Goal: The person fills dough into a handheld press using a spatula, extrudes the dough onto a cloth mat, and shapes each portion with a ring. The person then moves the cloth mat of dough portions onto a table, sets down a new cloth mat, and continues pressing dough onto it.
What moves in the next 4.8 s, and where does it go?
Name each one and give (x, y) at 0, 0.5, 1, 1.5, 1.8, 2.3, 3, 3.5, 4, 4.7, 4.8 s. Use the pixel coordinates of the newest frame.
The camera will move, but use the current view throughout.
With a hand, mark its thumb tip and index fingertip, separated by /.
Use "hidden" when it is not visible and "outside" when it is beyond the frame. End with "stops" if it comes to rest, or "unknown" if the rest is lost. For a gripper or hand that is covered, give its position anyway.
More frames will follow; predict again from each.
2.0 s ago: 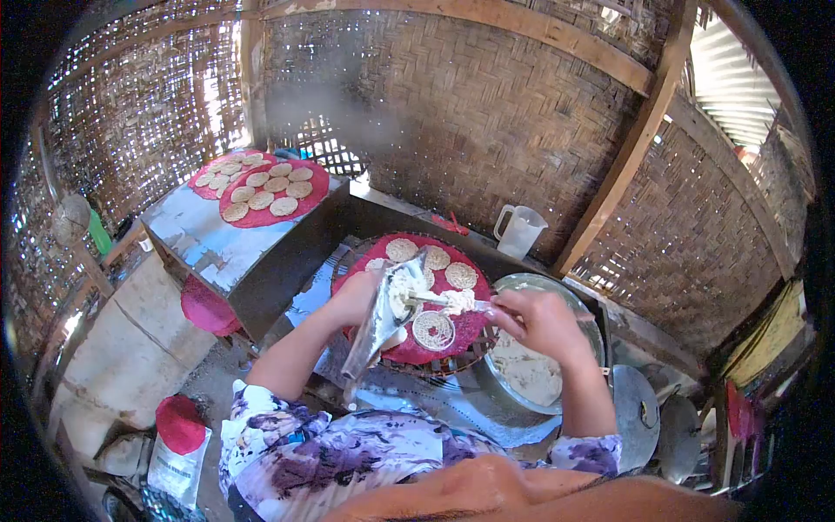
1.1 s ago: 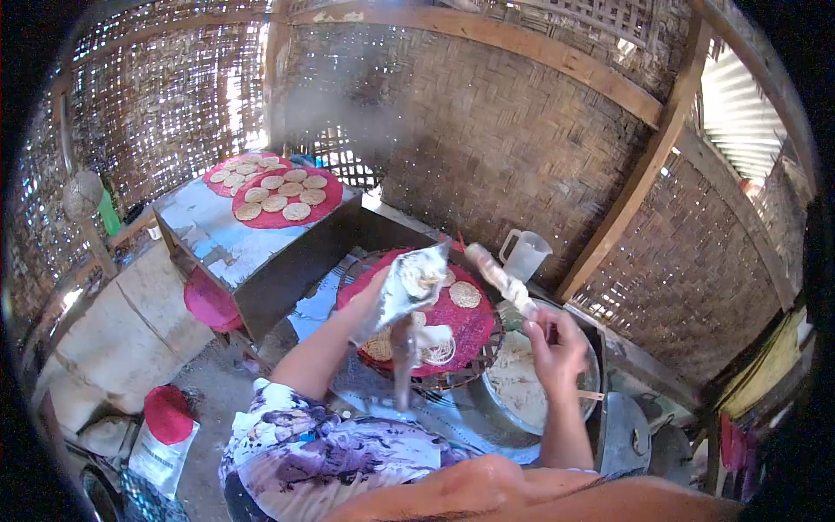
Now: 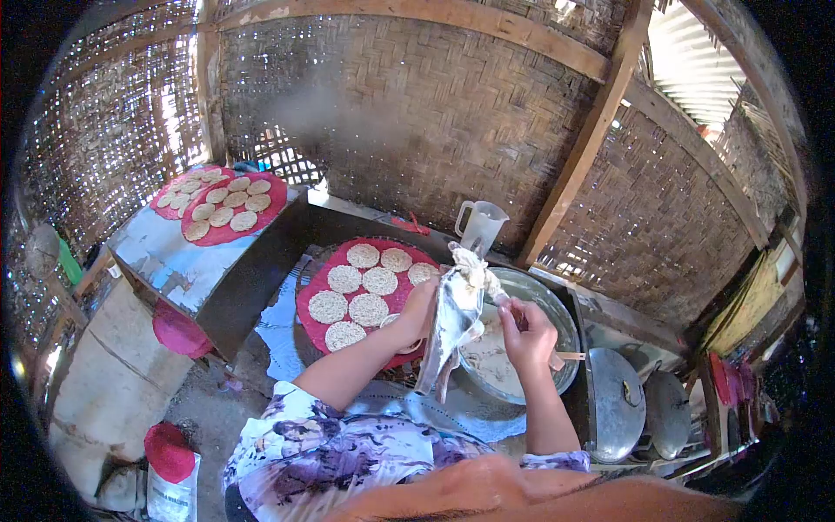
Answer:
metal dough press body: (457, 303) (445, 301) (389, 266) (391, 275) (378, 272) (372, 267) (353, 273) (358, 239) (385, 306) (403, 302) (402, 283)
press plunger with white piston: (453, 342) (444, 344) (436, 336) (399, 361) (389, 354) (451, 285) (429, 264) (420, 333) (464, 300) (422, 286) (431, 272)
long dough spatula: (505, 303) (512, 309) (530, 321) (456, 337) (452, 370) (479, 345) (520, 329) (501, 382) stops
left hand: (447, 276)/(466, 279) (444, 283)/(458, 282) (415, 287)/(426, 267) (370, 300)/(384, 303) (356, 300)/(370, 303) (403, 262)/(404, 255) (371, 256)/(382, 247) (356, 294)/(367, 275) (395, 318)/(405, 293) (407, 333)/(413, 304) (409, 315)/(410, 292)
right hand: (505, 311)/(514, 307) (518, 325)/(524, 322) (529, 338)/(532, 333) (458, 343)/(460, 332) (465, 380)/(468, 371) (489, 364)/(490, 364) (527, 349)/(530, 347) (488, 318)/(404, 325) (446, 330)/(474, 266) (413, 341)/(429, 276) (444, 330)/(446, 288)

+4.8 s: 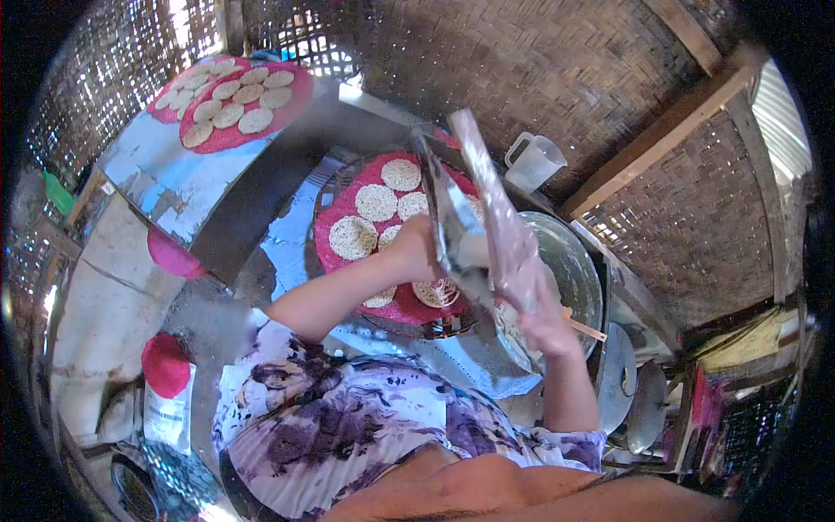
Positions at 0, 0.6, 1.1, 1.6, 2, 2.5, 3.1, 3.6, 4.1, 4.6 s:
metal dough press body: (455, 232) (485, 271) (461, 259) (454, 271) (450, 268) (462, 255) (448, 268) (468, 267) (338, 251) (257, 278)
press plunger with white piston: (505, 240) (537, 251) (494, 246) (486, 261) (480, 258) (504, 241) (475, 260) (506, 259) (334, 244) (226, 281)
left hand: (458, 276)/(463, 245) (483, 177)/(503, 143) (419, 143)/(440, 164) (413, 157)/(429, 182) (409, 148)/(424, 177) (397, 119)/(471, 128) (386, 151)/(405, 184) (405, 145)/(457, 169) (345, 237)/(343, 227) (260, 332)/(257, 330)
right hand: (512, 328)/(513, 258) (574, 309)/(521, 294) (522, 288)/(498, 292) (515, 313)/(496, 321) (505, 310)/(491, 311) (538, 312)/(509, 297) (507, 287)/(490, 306) (547, 299)/(513, 309) (474, 273)/(476, 263) (465, 282)/(471, 287)

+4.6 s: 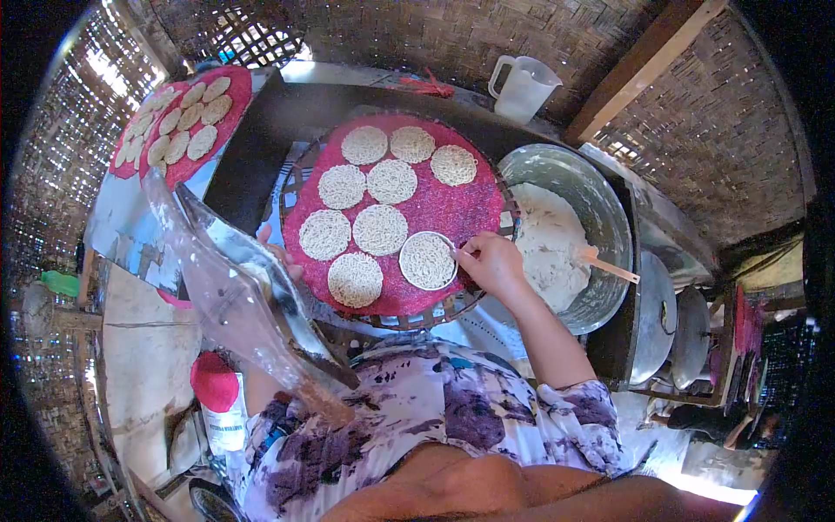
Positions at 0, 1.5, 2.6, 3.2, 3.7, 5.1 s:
metal dough press body: (261, 287) (283, 277) (441, 208) (429, 199) (442, 175) (554, 264)
press plunger with white piston: (232, 300) (260, 294) (490, 188) (456, 179) (461, 165) (567, 279)
white shaping ring: (428, 260) (438, 208) (427, 212) (427, 212) (427, 212) (434, 213)
left hand: (278, 339)/(275, 336) (273, 402)/(273, 402) (350, 65)/(409, 74) (342, 84)/(365, 113) (356, 77)/(377, 106) (439, 221)/(426, 148)
right hand: (458, 255)/(468, 256) (464, 198)/(474, 198) (539, 196)/(493, 220) (494, 187)/(482, 222) (498, 177)/(502, 213) (531, 327)/(559, 297)

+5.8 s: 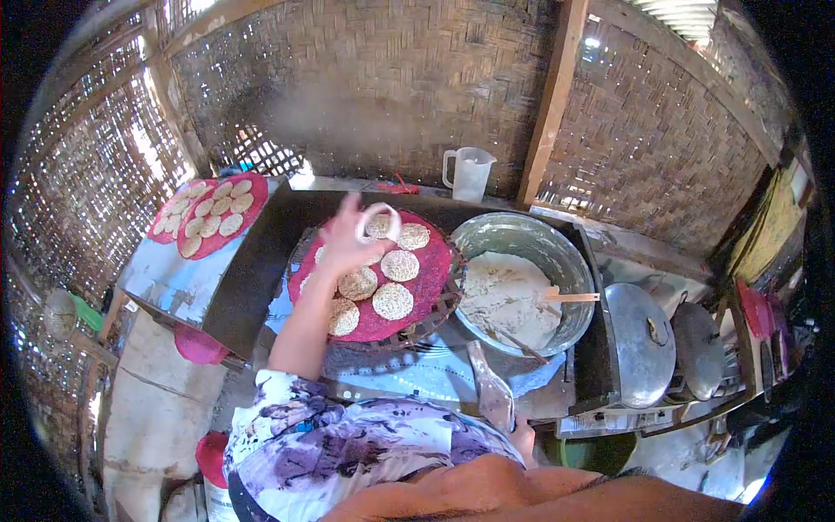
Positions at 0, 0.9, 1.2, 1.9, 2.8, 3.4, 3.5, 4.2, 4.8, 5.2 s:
metal dough press body: (488, 394) (445, 373) stops
press plunger with white piston: (496, 397) (453, 367) stops
white shaping ring: (378, 226) (318, 318) (306, 337) stops
round red cloth mat with dough portions: (374, 275) (374, 275) (368, 271) (367, 270) (176, 256) (142, 264) (146, 262) stops
empty round red cloth mat: (198, 345) (198, 345) (198, 345) (198, 345) (198, 345) (198, 345) (198, 345) (198, 345) (201, 343) (178, 329)
left hand: (384, 244)/(356, 197) (279, 281)/(273, 275) (302, 274)/(299, 272) (299, 259)/(294, 260) (123, 259)/(125, 258) (118, 296)/(119, 297) (123, 298)/(124, 299) (184, 350)/(189, 357) (187, 360)/(183, 364) (152, 322)/(162, 316)
right hand: (491, 425)/(511, 419) (466, 317)/(468, 310) (447, 259)/(455, 252) (438, 259)/(436, 239) (216, 207)/(208, 192) (154, 214)/(147, 214) (156, 215)/(150, 214) (137, 228)/(126, 221) (202, 250)/(195, 230) (280, 292)/(272, 265)

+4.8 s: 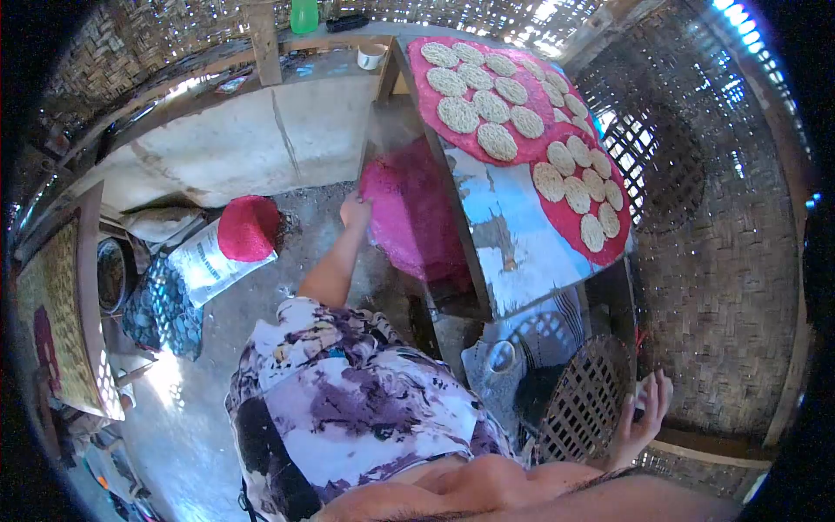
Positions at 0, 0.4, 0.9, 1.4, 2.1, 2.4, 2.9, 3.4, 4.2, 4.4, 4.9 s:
white shaping ring: (502, 356) (502, 356) (502, 356) (502, 356) (502, 356) (502, 356) (502, 356) (502, 356) (502, 356) (490, 354) (583, 425)
empty round red cloth mat: (411, 215) (429, 204) (431, 217) (420, 205) (366, 196) (348, 182) (461, 197) (622, 379) (582, 392) stops
left hand: (370, 197)/(359, 191) (404, 147)/(416, 150) (418, 171)/(420, 172) (406, 166)/(410, 169) (310, 163)/(324, 155) (288, 149)/(303, 135) (487, 253)/(498, 234) (616, 446)/(636, 435) (479, 366)/(494, 355) (476, 363)/(479, 357) (565, 433)/(571, 435)
right hand: (636, 397)/(653, 375) (604, 466)/(623, 452) (587, 465)/(603, 452) (576, 469)/(593, 456) (561, 470)/(579, 456) (554, 472)/(570, 458) (526, 463)/(557, 442) (613, 428)/(632, 423) (568, 490)/(576, 494) (523, 483)/(532, 486) (505, 470)/(521, 472)

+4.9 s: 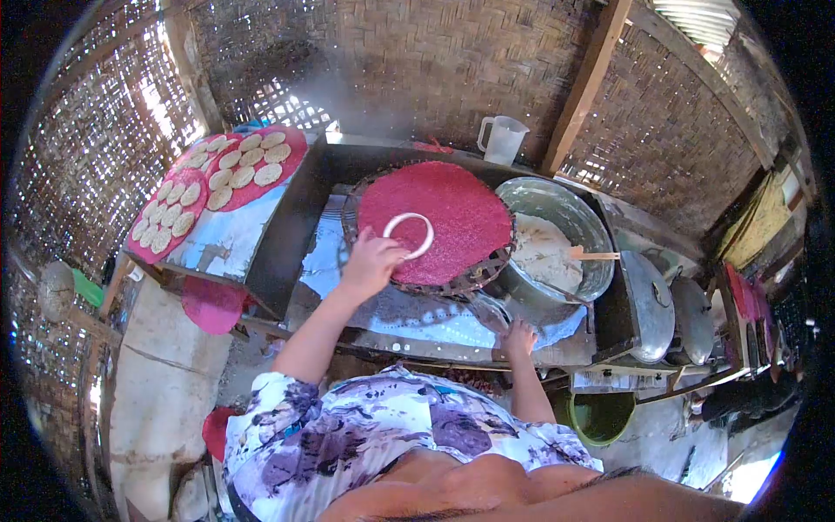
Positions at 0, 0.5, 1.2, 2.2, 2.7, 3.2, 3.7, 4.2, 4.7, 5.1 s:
metal dough press body: (492, 315) (512, 335) (468, 262) (483, 189) (437, 197) (394, 179) (384, 188) (366, 174) (498, 230) (488, 219)
press plunger with white piston: (496, 317) (518, 336) (475, 258) (567, 186) (501, 179) (452, 201) (444, 211) (438, 221) (516, 242) hidden
long dough spatula: (555, 290) (555, 290) hidden hidden (570, 293) (566, 239) (548, 240) (568, 253) (586, 222) (590, 179)
white shaping ring: (408, 236) (421, 254) stops
left hand: (397, 261)/(403, 254) (399, 261)/(409, 247) (476, 276)/(474, 264) (517, 184)/(513, 150) (481, 172)/(472, 162) (445, 168)/(444, 165) (442, 178)/(434, 172) (433, 175)/(424, 162) (512, 226)/(504, 207) (497, 218)/(484, 206)
right hand: (500, 336)/(516, 318) (523, 365)/(528, 357) (498, 238)/(529, 209) (608, 217)/(613, 216) (552, 289)/(554, 287) (570, 253)/(567, 246) (540, 244)/(538, 242) (565, 259)/(567, 261) (588, 231)/(567, 235) (578, 193)/(568, 174)

